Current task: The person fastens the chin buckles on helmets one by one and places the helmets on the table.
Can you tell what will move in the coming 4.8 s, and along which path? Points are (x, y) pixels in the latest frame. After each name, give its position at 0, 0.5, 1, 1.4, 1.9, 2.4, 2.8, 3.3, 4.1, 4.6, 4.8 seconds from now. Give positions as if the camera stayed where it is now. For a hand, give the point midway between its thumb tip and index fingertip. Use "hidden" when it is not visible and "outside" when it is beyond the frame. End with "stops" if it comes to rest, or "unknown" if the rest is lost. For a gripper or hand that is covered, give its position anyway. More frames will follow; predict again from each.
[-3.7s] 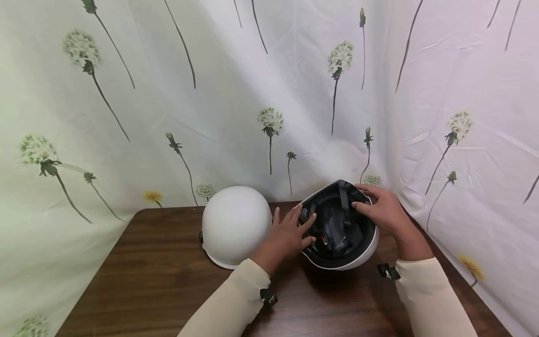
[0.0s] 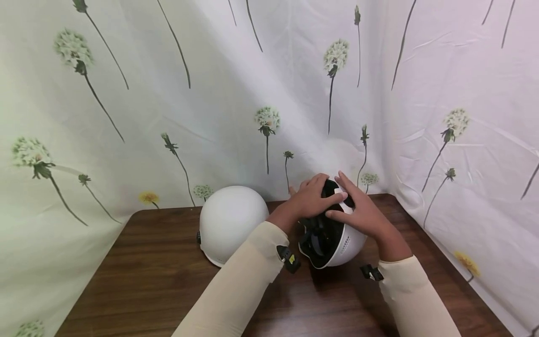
white helmet: (334, 225) (334, 224) (335, 225) (334, 224) (342, 223) (341, 222) (338, 221) (330, 221) (329, 223) (322, 226) (318, 225)
left hand: (325, 185) (323, 185) (324, 185) (324, 186) (324, 186) (310, 190) (302, 190) (297, 193) (297, 206) stops
right hand: (323, 190) (337, 198) (350, 205) (348, 205) (355, 201) (345, 201) (344, 202) (342, 201) (341, 203) (331, 209) (327, 209)

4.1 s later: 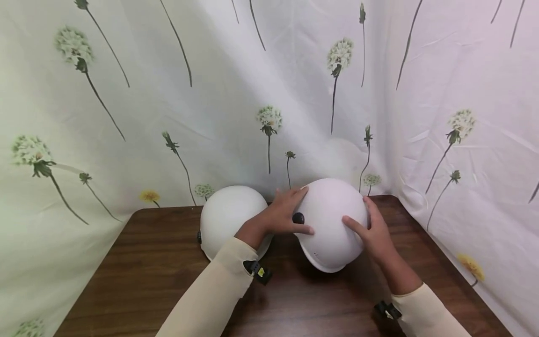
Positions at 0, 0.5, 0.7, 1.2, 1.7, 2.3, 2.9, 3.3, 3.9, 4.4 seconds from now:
white helmet: (331, 225) (324, 228) (320, 226) (319, 225) (315, 229) (314, 227) stops
left hand: (299, 207) (296, 211) (296, 209) (295, 207) (292, 210) (293, 211) (294, 212) (293, 213) (285, 209) (263, 208)
right hand: (343, 205) (333, 211) (329, 210) (325, 212) (318, 218) (316, 216) (315, 213) stops

